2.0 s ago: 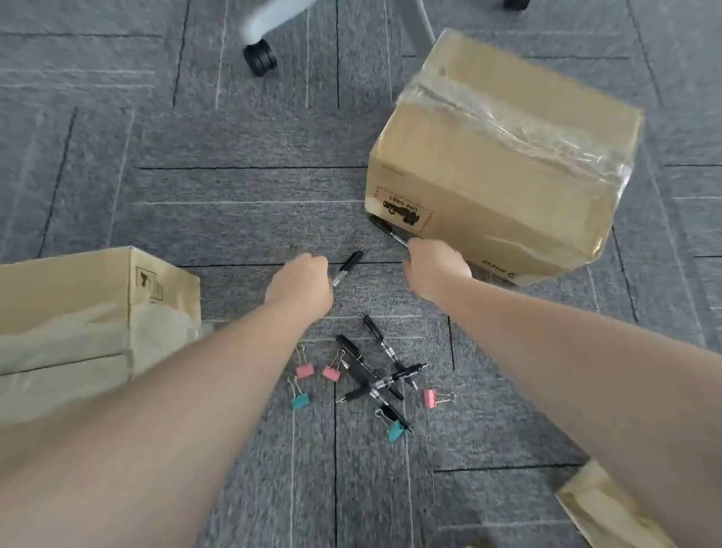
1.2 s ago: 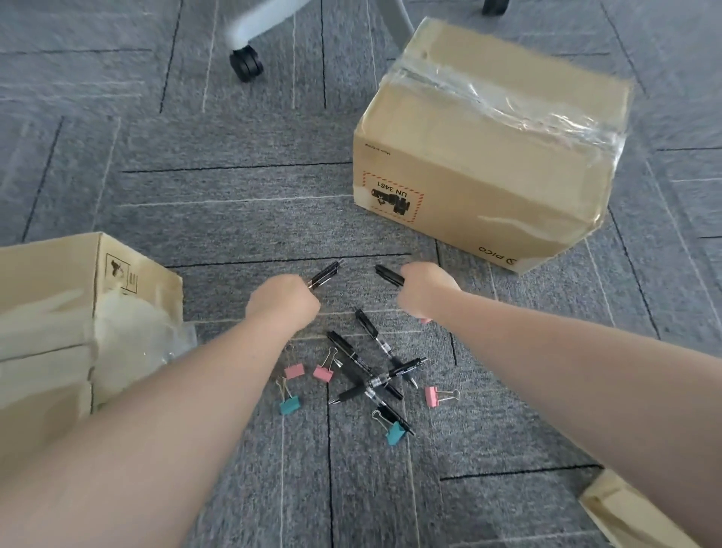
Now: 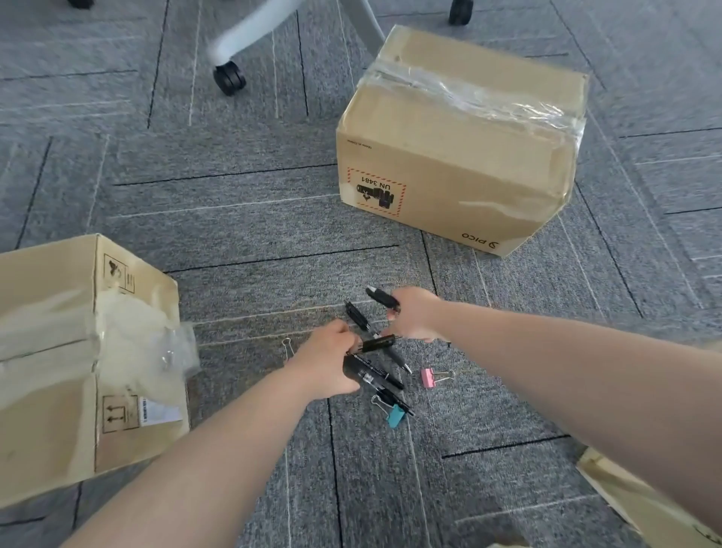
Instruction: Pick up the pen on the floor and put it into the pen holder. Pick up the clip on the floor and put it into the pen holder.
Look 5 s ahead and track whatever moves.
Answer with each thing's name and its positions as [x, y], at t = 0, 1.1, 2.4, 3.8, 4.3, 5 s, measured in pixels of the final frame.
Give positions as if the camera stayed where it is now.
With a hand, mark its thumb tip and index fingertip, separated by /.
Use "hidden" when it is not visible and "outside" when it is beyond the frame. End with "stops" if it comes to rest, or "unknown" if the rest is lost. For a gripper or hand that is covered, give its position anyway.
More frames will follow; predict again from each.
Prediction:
bunch of black pens: [370, 348] [271, 172] hidden hidden hidden hidden
bunch of black pens: [384, 299] [364, 150] hidden hidden hidden hidden
left hand: [360, 379]/[356, 357] [268, 204]/[264, 214] unknown
right hand: [393, 327]/[391, 320] [395, 200]/[387, 200] unknown

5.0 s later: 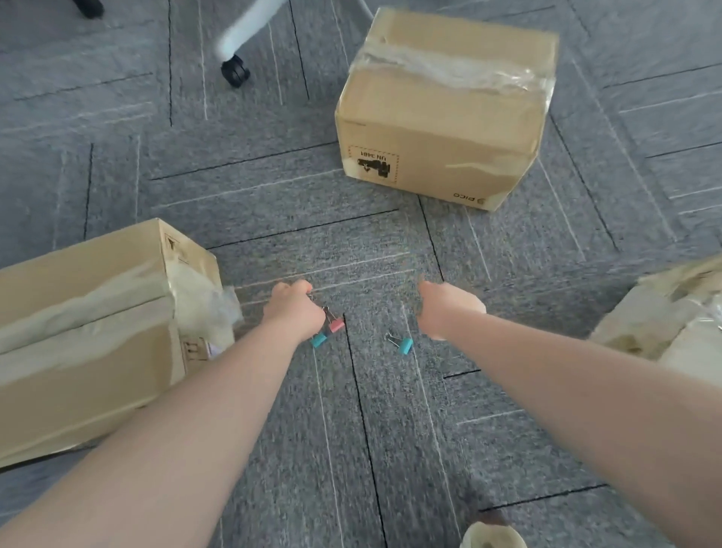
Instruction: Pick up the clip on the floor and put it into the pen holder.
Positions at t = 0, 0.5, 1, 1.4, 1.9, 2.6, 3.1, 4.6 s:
teal binder clip: [405, 345] [405, 345] [391, 340] hidden hidden hidden hidden hidden
left hand: [308, 313]/[308, 286] [309, 331]/[310, 317] [328, 344]/[313, 332] [334, 345]/[316, 316] [327, 314]/[316, 317] [350, 327]/[346, 307] [335, 330]/[335, 321] unknown
right hand: [434, 314]/[426, 295] [428, 327]/[422, 310] [404, 344]/[398, 318] [408, 340]/[404, 335] [406, 324]/[396, 322] [397, 316]/[389, 311] [397, 305]/[388, 301] unknown

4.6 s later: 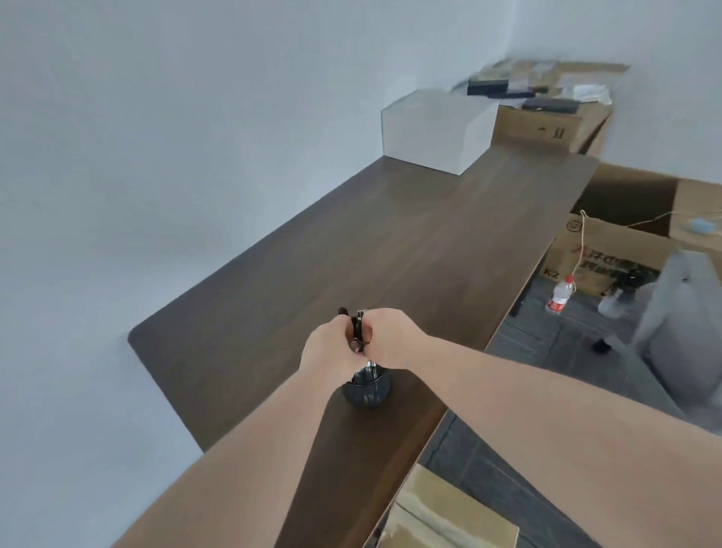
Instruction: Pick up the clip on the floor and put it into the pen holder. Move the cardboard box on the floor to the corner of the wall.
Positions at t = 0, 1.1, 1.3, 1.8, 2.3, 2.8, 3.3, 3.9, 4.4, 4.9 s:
cardboard box with worn pale seam: [449, 517] [449, 517] [449, 517] [449, 517] [449, 517] [449, 517] [447, 537] outside outside outside
left hand: [359, 346]/[353, 337] [333, 358]/[340, 331] [340, 376]/[349, 355] [446, 503]/[445, 480] outside/[444, 525] [434, 532]/[418, 500] [421, 528]/[398, 501] outside outside outside
right hand: [368, 341]/[367, 340] [394, 340]/[384, 338] [425, 373]/[411, 363] [521, 518]/[510, 510] outside outside outside outside outside outside

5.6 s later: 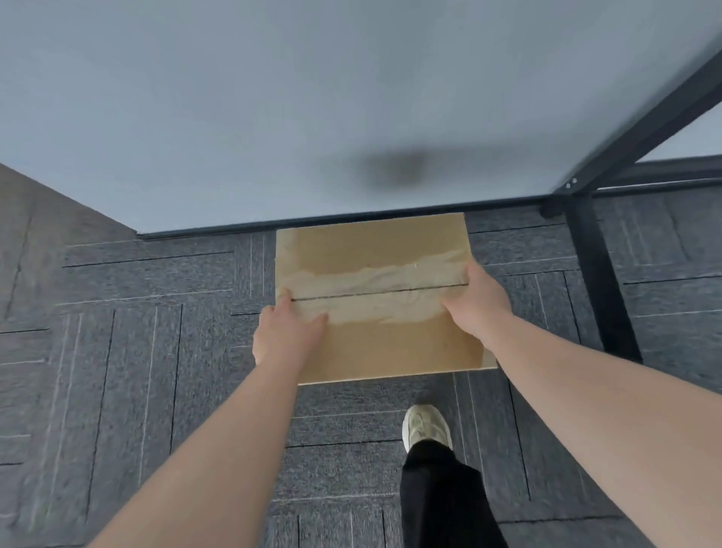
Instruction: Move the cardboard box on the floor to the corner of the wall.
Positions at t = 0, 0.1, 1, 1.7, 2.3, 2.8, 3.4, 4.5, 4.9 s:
cardboard box with worn pale seam: [379, 296] [380, 275] [365, 247] [365, 241] stops
left hand: [323, 308]/[284, 285] [328, 284]/[291, 264] [323, 258]/[299, 238] [331, 252]/[315, 229] [473, 294]/[475, 273] outside outside outside outside
right hand: [454, 293]/[459, 264] [450, 266]/[451, 241] [412, 245]/[425, 217] [418, 244]/[426, 228] [549, 350]/[571, 341] outside outside outside outside

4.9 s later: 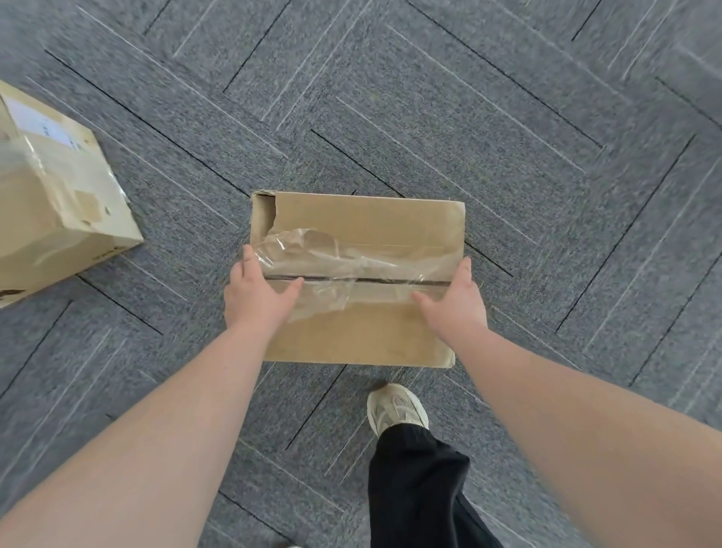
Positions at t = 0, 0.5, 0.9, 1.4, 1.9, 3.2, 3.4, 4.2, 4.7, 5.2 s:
cardboard box with torn corner: [359, 280] [301, 308] [154, 402] outside outside outside outside outside outside outside
left hand: [299, 274]/[239, 241] [223, 333]/[144, 317] [25, 532]/outside outside outside outside outside outside outside outside
right hand: [414, 291]/[473, 254] [351, 300]/[399, 238] [161, 383]/[176, 271] outside outside outside outside outside outside outside

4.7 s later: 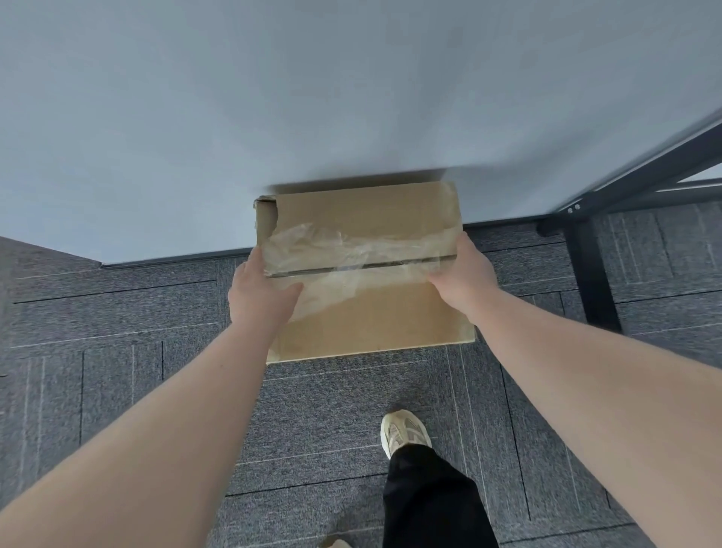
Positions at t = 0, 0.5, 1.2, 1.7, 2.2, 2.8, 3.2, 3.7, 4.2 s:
left hand: [299, 280]/[264, 248] [298, 280]/[265, 253] [306, 276]/[269, 230] [466, 421]/[449, 351] outside outside outside outside outside
right hand: [437, 270]/[461, 234] [436, 270]/[462, 227] [437, 271]/[457, 237] [595, 494]/[623, 450] outside outside outside outside outside

